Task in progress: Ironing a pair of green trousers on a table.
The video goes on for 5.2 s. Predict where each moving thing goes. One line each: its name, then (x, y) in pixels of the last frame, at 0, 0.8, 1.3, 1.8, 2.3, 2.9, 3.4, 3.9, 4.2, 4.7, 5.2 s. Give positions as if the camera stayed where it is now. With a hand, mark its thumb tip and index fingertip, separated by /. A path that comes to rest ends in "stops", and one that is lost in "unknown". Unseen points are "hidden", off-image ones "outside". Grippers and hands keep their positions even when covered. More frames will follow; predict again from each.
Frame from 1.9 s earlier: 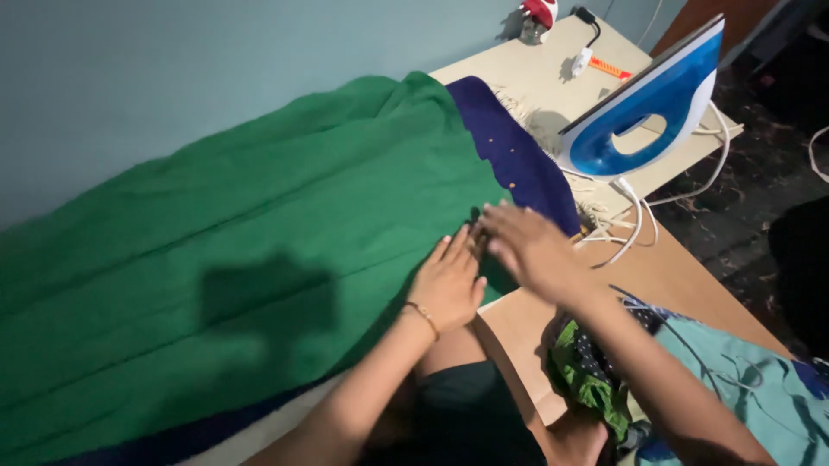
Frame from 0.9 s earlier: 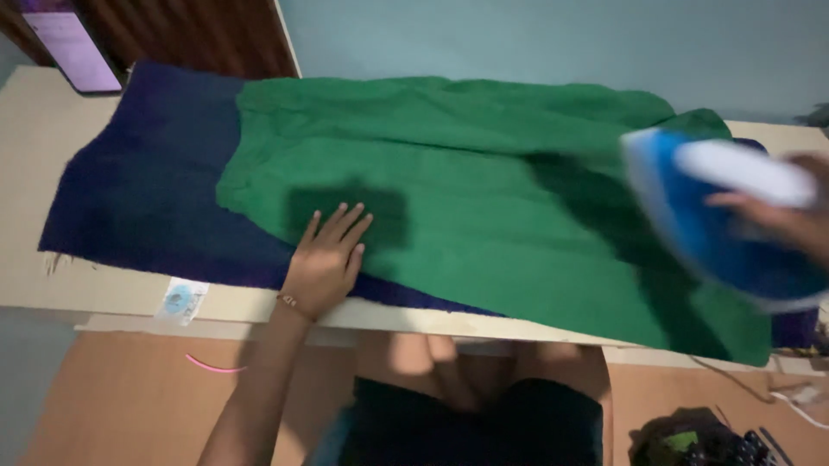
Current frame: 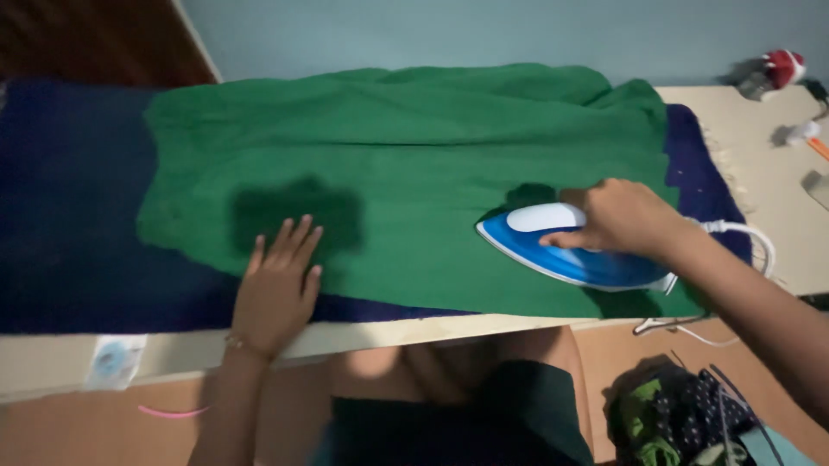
blue and white iron: (579, 249) (520, 254) (330, 236) (455, 235) (632, 242) outside outside outside stops
left hand: (317, 270)/(318, 229) (199, 254)/(205, 221) (205, 257)/(201, 216) (211, 250)/(209, 209) (211, 253)/(215, 212) (338, 240)/(340, 203) (468, 235)/(470, 226) (441, 193)/(446, 170) (427, 187)/(427, 181) (348, 195)/(348, 177) (362, 199)/(366, 186)
right hand: (546, 246)/(563, 210) (512, 248)/(527, 210) (298, 228)/(338, 192) (443, 227)/(467, 194) (611, 250)/(625, 206) outside outside (706, 212)/(724, 200) (667, 225)/(687, 218) (684, 219)/(693, 223) (708, 205)/(703, 206)

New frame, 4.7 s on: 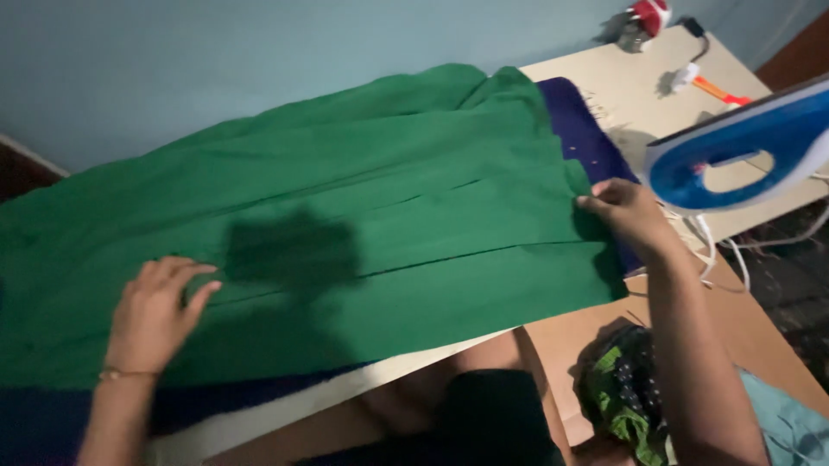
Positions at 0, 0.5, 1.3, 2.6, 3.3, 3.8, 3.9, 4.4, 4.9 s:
green pleated trousers: (311, 239) (325, 239) (327, 248) (326, 252) (333, 245) (330, 237) (325, 239) (313, 245) (315, 249)
left hand: (216, 288)/(210, 269) (228, 291)/(228, 276) (372, 253)/(369, 250) (277, 275)/(275, 268) (380, 254)/(374, 247) (444, 243)/(437, 229) (467, 234)/(461, 226) (476, 224)/(482, 200) (476, 193)/(474, 191)
right hand: (581, 202)/(591, 202) (596, 184)/(594, 185) (567, 212)/(558, 202) (592, 211)/(587, 210) (598, 225)/(602, 227) (557, 207)/(553, 189) (562, 213)/(557, 199) (570, 213)/(577, 202) (563, 188)/(560, 182)

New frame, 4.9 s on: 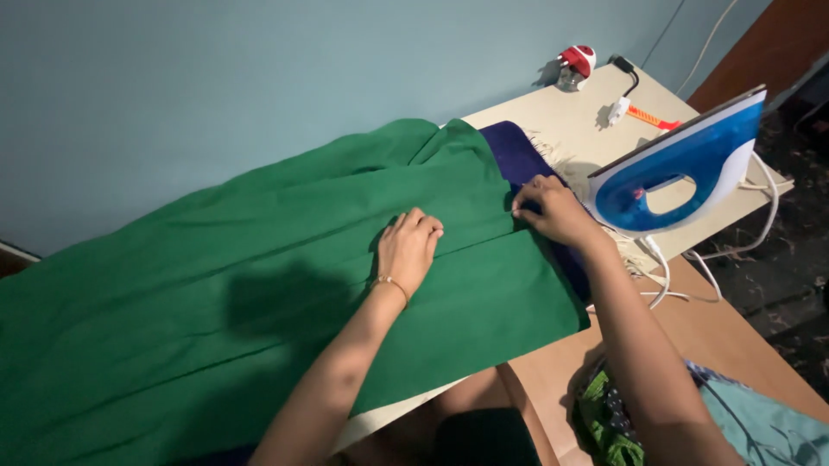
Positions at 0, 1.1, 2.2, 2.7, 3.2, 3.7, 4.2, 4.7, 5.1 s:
green pleated trousers: (291, 304) (279, 315) (279, 315) (279, 315) (279, 315) (279, 315) (288, 312) (287, 297) (299, 344)
blue and white iron: (677, 168) (413, 298) (314, 381) (218, 424) (406, 339) (536, 249) (658, 175) (635, 191) (635, 191)
left hand: (439, 232)/(437, 231) (287, 374)/(274, 336) (184, 371)/(181, 371) (128, 386)/(127, 387) (133, 388)/(134, 385) (45, 420)/(9, 417) outside outside outside
right hand: (521, 217)/(517, 212) (432, 281)/(441, 219) (352, 336)/(367, 284) (279, 352)/(301, 296) (428, 304)/(438, 254) (532, 205)/(558, 169) (705, 149)/(697, 154) (532, 262)/(569, 266) (598, 329)/(623, 343)

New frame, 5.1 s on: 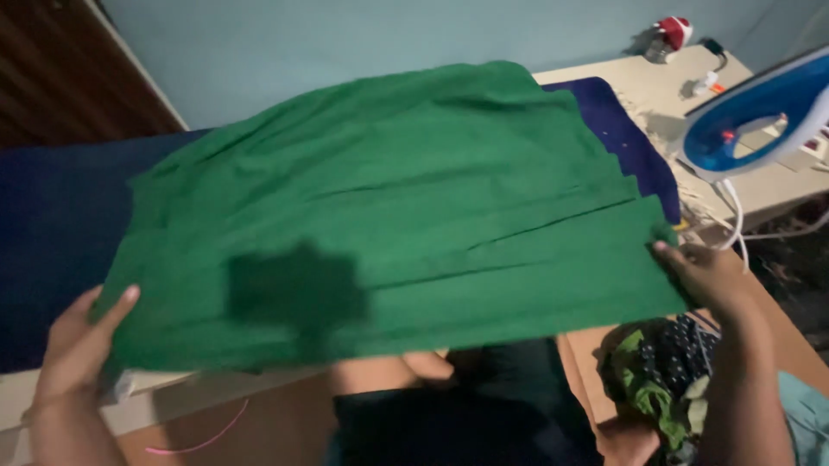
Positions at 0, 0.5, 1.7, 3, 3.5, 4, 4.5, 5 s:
green pleated trousers: (382, 227) (367, 224) (376, 225) (371, 226) (360, 222) (345, 232) (347, 227) (351, 220)
left hand: (134, 293)/(120, 286) (138, 245)/(110, 252) (122, 228)/(85, 240) (150, 262)/(90, 227) (315, 218)/(312, 216) (384, 210)/(377, 208) (479, 189)/(474, 185) (514, 187)/(508, 177)
right hand: (662, 250)/(680, 269) (644, 192)/(655, 195) (579, 145)/(589, 150) (603, 169)/(600, 169) (606, 166)/(599, 165) (597, 169)/(591, 165) (574, 139)/(583, 133) (578, 166)/(571, 144)

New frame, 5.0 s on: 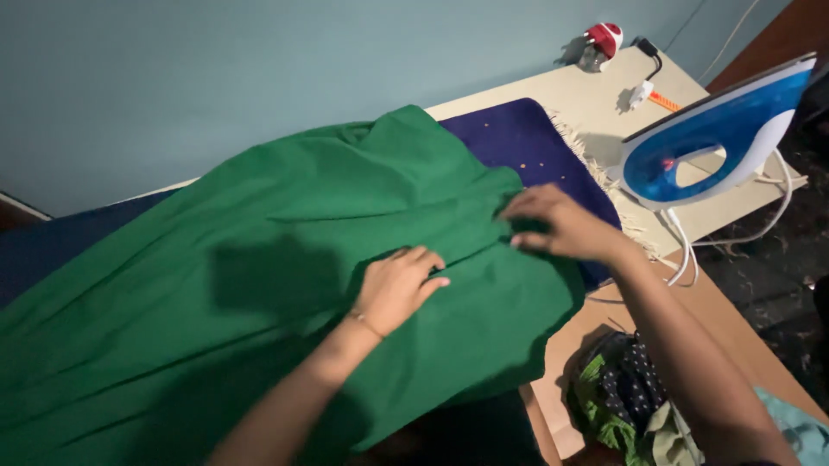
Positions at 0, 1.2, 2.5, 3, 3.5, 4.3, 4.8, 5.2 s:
left hand: (446, 283)/(438, 271) (489, 275)/(481, 263) (480, 257)/(471, 255) (490, 266)/(486, 263) (464, 267)/(448, 256) (515, 312)/(501, 273) (188, 388)/(169, 350) outside
right hand: (516, 246)/(505, 220) (539, 210)/(533, 207) (548, 230)/(539, 201) (544, 256)/(528, 239) (530, 239)/(538, 233) (504, 280)/(490, 244) (528, 245)/(511, 214) (523, 236)/(506, 210)

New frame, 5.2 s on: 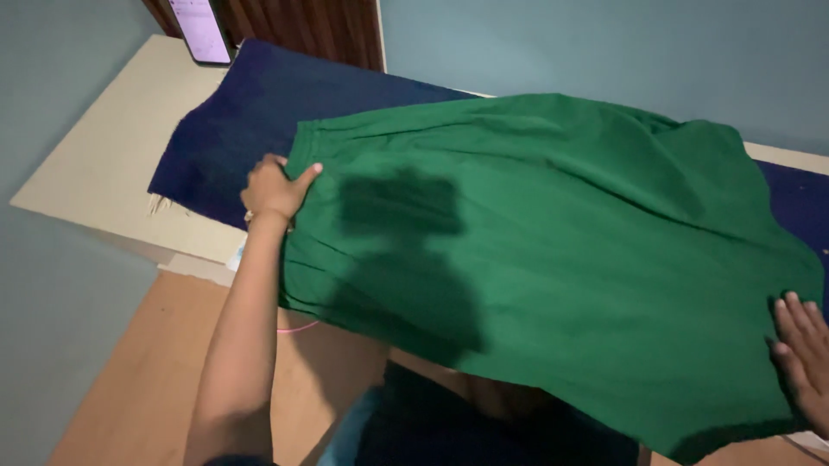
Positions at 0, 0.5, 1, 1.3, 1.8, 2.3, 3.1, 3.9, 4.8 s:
green pleated trousers: (512, 246) (483, 249) stops
blue and white iron: hidden hidden outside outside outside (712, 323) (491, 248) (407, 223) (647, 294)
left hand: (320, 169)/(283, 164) (374, 177)/(364, 155) (527, 299)/(538, 264) (540, 273)/(531, 260) (541, 270)/(526, 262) (441, 232)/(438, 224) (325, 194)/(311, 188) (311, 179)/(285, 173) (318, 172)/(288, 169)
right hand: (782, 342)/(784, 303) (791, 376)/(798, 330) outside outside (761, 368)/(789, 330) (659, 325)/(687, 290) (448, 244)/(504, 231) (352, 210)/(397, 192) (588, 288)/(633, 265)

